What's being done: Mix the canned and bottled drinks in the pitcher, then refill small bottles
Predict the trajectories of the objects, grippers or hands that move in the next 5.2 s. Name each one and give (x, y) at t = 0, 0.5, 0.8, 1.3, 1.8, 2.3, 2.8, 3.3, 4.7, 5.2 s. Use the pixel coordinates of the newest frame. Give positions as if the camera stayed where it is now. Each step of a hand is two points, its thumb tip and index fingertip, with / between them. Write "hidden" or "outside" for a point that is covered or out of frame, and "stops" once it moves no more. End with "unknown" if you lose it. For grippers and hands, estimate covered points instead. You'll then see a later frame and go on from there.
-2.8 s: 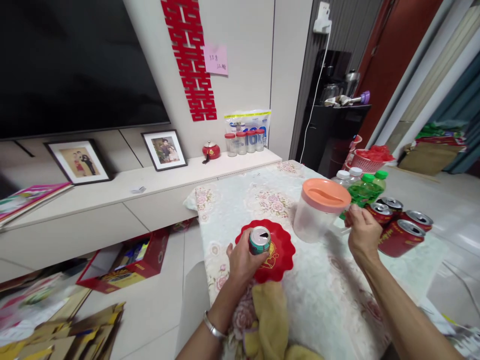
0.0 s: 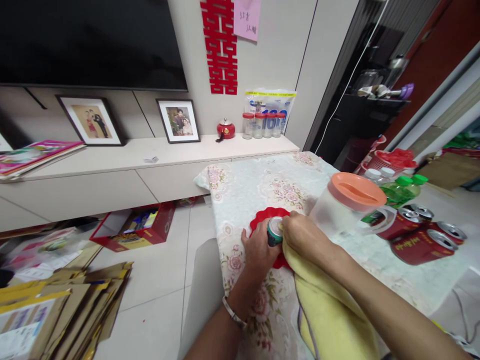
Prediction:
yellow towel: (326, 305) (329, 300) (331, 304) (330, 304) (328, 310) (325, 305) (343, 305) (379, 313) (372, 307) (340, 309)
left hand: (279, 240)/(273, 221) (280, 242)/(272, 220) (281, 241)/(272, 220) (281, 241)/(272, 220) (278, 240)/(271, 220) (280, 241)/(273, 221) (283, 241)/(277, 220) (287, 241)/(277, 219) (294, 237)/(279, 216) (280, 242)/(275, 211)
right hand: (287, 229)/(285, 236) (298, 220)/(290, 220) (290, 232)/(282, 236) (288, 221)/(279, 220) (278, 222)/(276, 229) (293, 221)/(286, 224) (295, 224)/(286, 219) (302, 227)/(294, 222) (312, 225)/(303, 216) (289, 238)/(283, 240)

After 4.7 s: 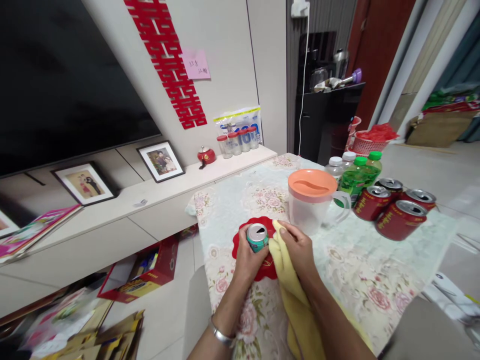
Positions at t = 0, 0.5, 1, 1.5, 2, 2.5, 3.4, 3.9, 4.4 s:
yellow towel: (295, 302) (296, 310) (297, 308) (297, 313) (295, 312) (297, 316) (296, 315) (295, 313) (296, 310)
left hand: (269, 244)/(254, 226) (260, 252)/(251, 222) (263, 247)/(253, 223) (259, 249)/(254, 226) (261, 248)/(254, 228) (256, 254)/(253, 227) stops
right hand: (281, 228)/(276, 221) (270, 246)/(266, 249) (272, 237)/(267, 226) (275, 245)/(266, 239) (272, 241)/(266, 232) (275, 246)/(270, 249) (275, 243)/(270, 244) (272, 246)/(269, 246) (273, 245)/(270, 250)

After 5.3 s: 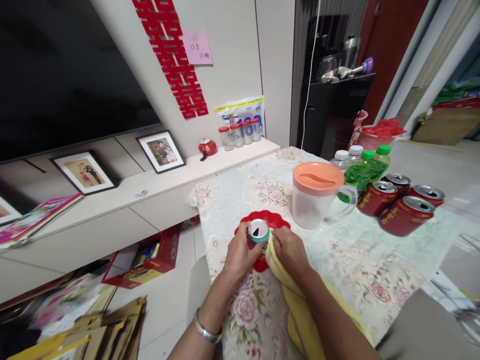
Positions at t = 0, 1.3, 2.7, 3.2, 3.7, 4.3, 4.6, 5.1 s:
left hand: (262, 242)/(256, 227) (258, 242)/(254, 219) (263, 248)/(261, 226) (264, 238)/(255, 224) (259, 247)/(255, 220) stops
right hand: (275, 237)/(271, 241) (273, 236)/(270, 239) (278, 229)/(273, 228) (270, 238)/(266, 238) (276, 236)/(271, 240) (274, 232)/(269, 230) (274, 238)/(270, 240) (269, 235)/(270, 235)

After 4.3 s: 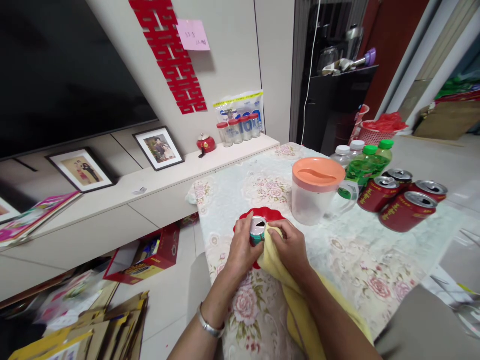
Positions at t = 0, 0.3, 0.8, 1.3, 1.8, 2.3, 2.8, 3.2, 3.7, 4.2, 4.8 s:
left hand: (258, 242)/(253, 211) (254, 244)/(253, 215) (260, 238)/(253, 213) (258, 239)/(254, 221) (260, 238)/(254, 216) (258, 242)/(254, 223) (262, 238)/(256, 221) (256, 245)/(253, 226) (260, 240)/(253, 216) (254, 244)/(254, 220) (258, 239)/(252, 216)
right hand: (273, 229)/(268, 227) (273, 235)/(269, 237) (268, 232)/(269, 232) (274, 235)/(271, 235) (270, 232)/(270, 232) (274, 238)/(271, 242) (271, 229)/(271, 229) (273, 236)/(272, 242) (270, 229)/(270, 230) (274, 239)/(271, 243) (271, 233)/(267, 232)

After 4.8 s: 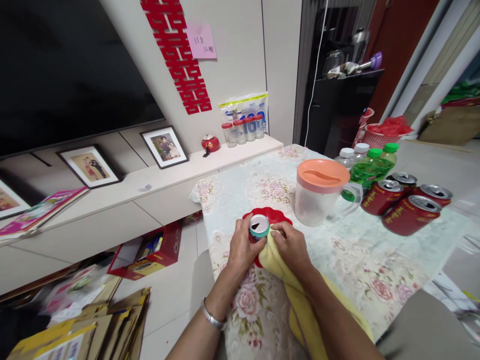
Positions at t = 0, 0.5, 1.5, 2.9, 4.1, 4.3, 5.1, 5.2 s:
green drink can: (259, 229) (259, 230) (259, 228) (252, 235) (257, 234) (259, 233) (262, 218) (275, 219)
yellow towel: (297, 300) (297, 301) (297, 298) (293, 298) (294, 293) (291, 291) (299, 289) (299, 289)
left hand: (262, 238)/(256, 216) (261, 240)/(257, 221) (264, 239)/(258, 219) (263, 240)/(258, 225) (266, 242)/(259, 222) (265, 244)/(258, 223) (257, 241)/(248, 224) (256, 246)/(248, 229)
right hand: (275, 232)/(271, 231) (273, 239)/(272, 238) (271, 234)/(270, 234) (259, 227)/(254, 232) (281, 231)/(277, 233) (280, 226)/(273, 226) (262, 227)/(266, 207) (271, 230)/(275, 209)

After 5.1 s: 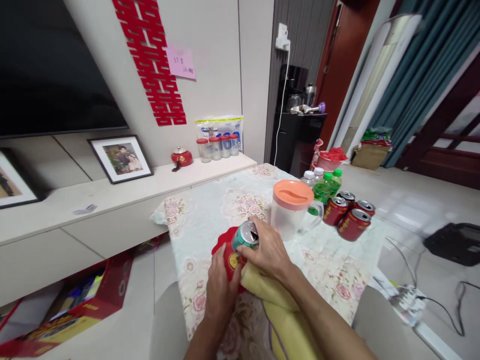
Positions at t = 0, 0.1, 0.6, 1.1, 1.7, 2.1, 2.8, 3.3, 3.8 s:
green drink can: (245, 238) (258, 238) (338, 241) (336, 235) stops
yellow towel: (279, 305) (279, 305) (303, 312) (293, 311) (290, 320) (290, 320) (269, 311) (273, 323) (281, 318)
clear pitcher with orange lid: (289, 210) (289, 210) (289, 210) (289, 210) (289, 211) (274, 215) stops
left hand: (236, 263)/(226, 245) (235, 269)/(226, 251) (277, 310)/(280, 296) (274, 325)/(283, 322) (230, 300)/(240, 280) (221, 286)/(229, 281) (218, 286)/(226, 281) (214, 294)/(222, 275) (226, 299)/(231, 263)
right hand: (243, 247)/(246, 226) (253, 250)/(256, 228) (331, 244)/(336, 228) (331, 236)/(340, 223) (316, 199)/(311, 210) (298, 200)/(295, 210) (290, 329)/(272, 315) (297, 349)/(273, 348) (259, 307)/(245, 262)

